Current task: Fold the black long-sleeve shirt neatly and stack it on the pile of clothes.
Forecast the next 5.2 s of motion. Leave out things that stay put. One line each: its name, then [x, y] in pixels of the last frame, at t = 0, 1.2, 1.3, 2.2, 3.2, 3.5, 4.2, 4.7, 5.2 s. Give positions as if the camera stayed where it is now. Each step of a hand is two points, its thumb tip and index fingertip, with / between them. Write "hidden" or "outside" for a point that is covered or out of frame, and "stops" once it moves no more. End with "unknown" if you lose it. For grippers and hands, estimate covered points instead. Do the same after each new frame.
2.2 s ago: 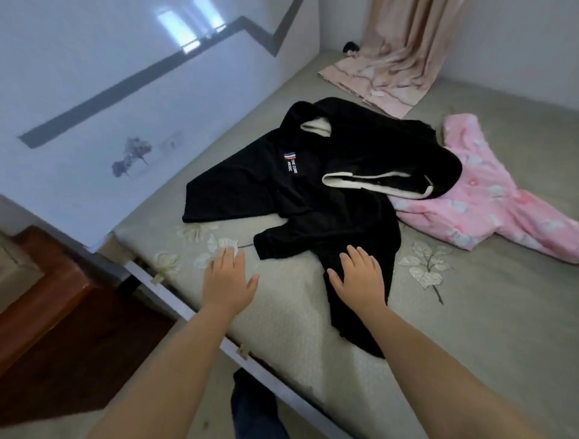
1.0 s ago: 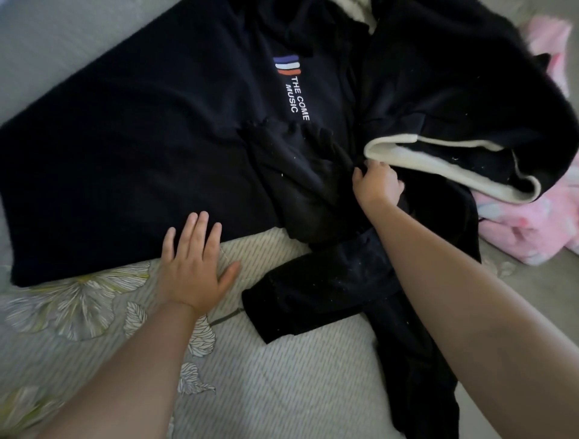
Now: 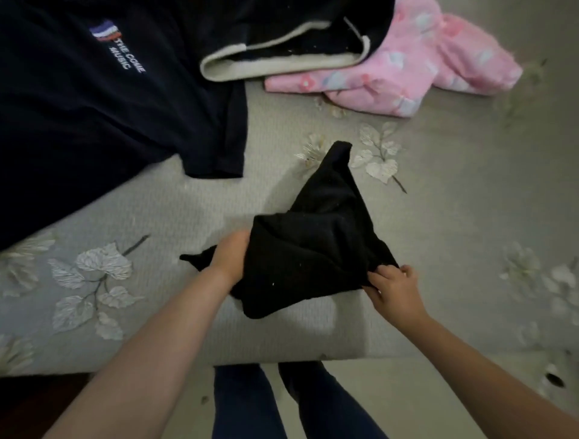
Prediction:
black long-sleeve shirt: [306, 244] [310, 259] [312, 247] [340, 260] hidden hidden hidden hidden hidden
left hand: [249, 243]/[255, 234] [240, 228]/[230, 219] [268, 234]/[250, 211] [290, 235]/[284, 227] unknown
right hand: [366, 290]/[367, 285] [394, 226]/[394, 225] [430, 217]/[429, 225] [448, 189]/[438, 185] unknown

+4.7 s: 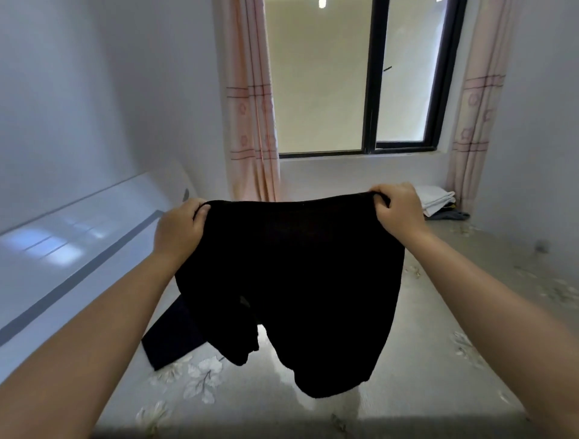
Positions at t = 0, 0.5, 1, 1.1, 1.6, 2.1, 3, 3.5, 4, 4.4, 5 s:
black long-sleeve shirt: [303, 281] [296, 338] [288, 314] [287, 314] [285, 321] [283, 347] [280, 335] [284, 322] [290, 325] [294, 339] [285, 338]
left hand: [202, 203]/[203, 208] [222, 249]/[214, 250] [239, 265]/[233, 266] [242, 267]/[237, 269] [249, 277]/[245, 281] [251, 301]/[248, 299] [196, 360]/[199, 361] [266, 320]/[266, 315] [277, 319]/[276, 313] [260, 346]/[261, 336] [232, 335]/[235, 333]
right hand: [378, 195]/[368, 192] [368, 237]/[364, 241] [332, 259]/[331, 258] [327, 259]/[326, 259] [320, 277]/[317, 274] [315, 294]/[314, 291] [262, 351]/[261, 340] [315, 342]/[315, 337] [313, 351]/[315, 350] [335, 326]/[333, 326] [332, 323]/[331, 319]

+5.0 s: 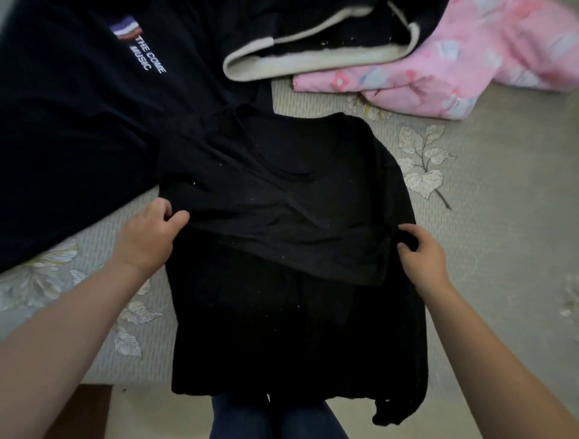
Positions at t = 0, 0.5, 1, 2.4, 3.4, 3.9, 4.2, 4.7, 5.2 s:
black long-sleeve shirt: [291, 258] [281, 261] [281, 263] [296, 263] [277, 262] [282, 256] stops
left hand: [164, 227]/[174, 218] [140, 204]/[151, 193] [140, 156]/[132, 157] [290, 247]/[290, 214] [173, 220]/[184, 195] [138, 172]/[155, 151] [144, 264]/[174, 233] [172, 210]/[173, 208] [172, 196]/[171, 203]
right hand: [400, 244]/[397, 226] [373, 241]/[371, 243] [380, 221]/[371, 198] [459, 284]/[460, 293] [363, 243]/[360, 208] [378, 225]/[378, 215] [370, 264]/[360, 248] [369, 196]/[360, 179] [379, 200]/[372, 184]

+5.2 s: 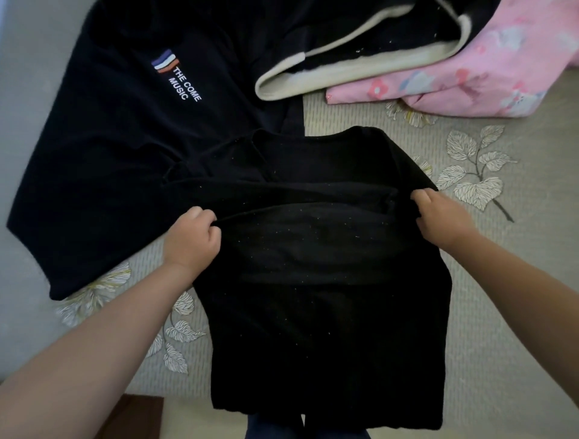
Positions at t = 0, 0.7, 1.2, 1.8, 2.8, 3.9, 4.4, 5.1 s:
black long-sleeve shirt: [317, 276] [320, 276] [321, 272] [321, 263] [321, 263] [321, 263] [323, 289] [321, 296]
left hand: [209, 224]/[208, 229] [215, 239]/[220, 236] [218, 197]/[216, 191] [268, 260]/[255, 227] [284, 417]/[288, 374] [319, 433]/[310, 394] outside/[341, 414] outside
right hand: [423, 214]/[415, 196] [420, 215]/[422, 208] [475, 168]/[473, 164] [421, 214]/[422, 192] [433, 427]/[443, 389] outside/[422, 411] outside/[446, 418] outside

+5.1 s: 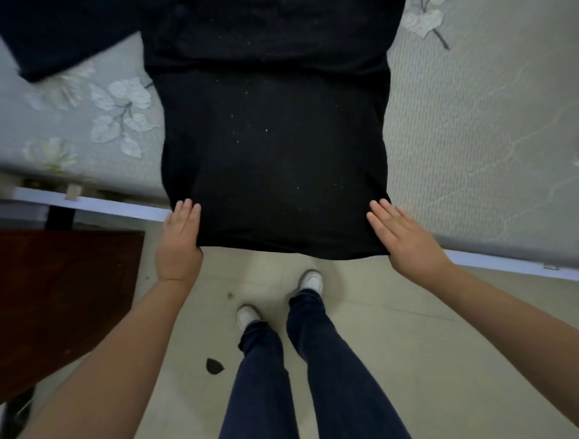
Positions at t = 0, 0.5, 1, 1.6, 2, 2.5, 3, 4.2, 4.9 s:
black long-sleeve shirt: [271, 104] [265, 145] [279, 115] [284, 128] [279, 109] [289, 123] [277, 99] [281, 96] [271, 91]
left hand: [183, 243]/[191, 205] [153, 273]/[168, 240] [137, 16]/outside outside [187, 41]/[170, 23] outside [149, 64]/[148, 76] [120, 103]/[120, 115] [205, 112]/[202, 100]
right hand: [410, 241]/[381, 216] [388, 284]/[367, 245] [406, 54]/[420, 13] [385, 16]/outside [332, 26]/[340, 12] [284, 62]/[290, 46] [280, 66]/[288, 50] [286, 107]/[293, 88] [368, 141]/[369, 142]

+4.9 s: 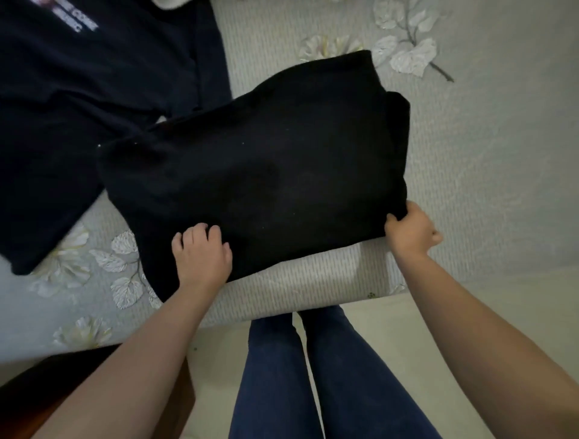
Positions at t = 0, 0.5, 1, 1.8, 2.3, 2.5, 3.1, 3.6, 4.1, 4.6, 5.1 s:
black long-sleeve shirt: [267, 172] [429, 148] [430, 152] [500, 164] [507, 170] [511, 186] outside hidden hidden hidden hidden
left hand: [220, 245]/[210, 229] [313, 180]/[314, 171] [347, 160]/[347, 146] [418, 184]/[442, 147] [422, 179]/[444, 141] [429, 195]/[467, 148] outside unknown
right hand: [396, 215]/[395, 213] [532, 100]/[563, 66] [331, 249]/[363, 202] [421, 255]/[456, 217] [467, 264]/[492, 238] [511, 274]/[536, 242] outside unknown

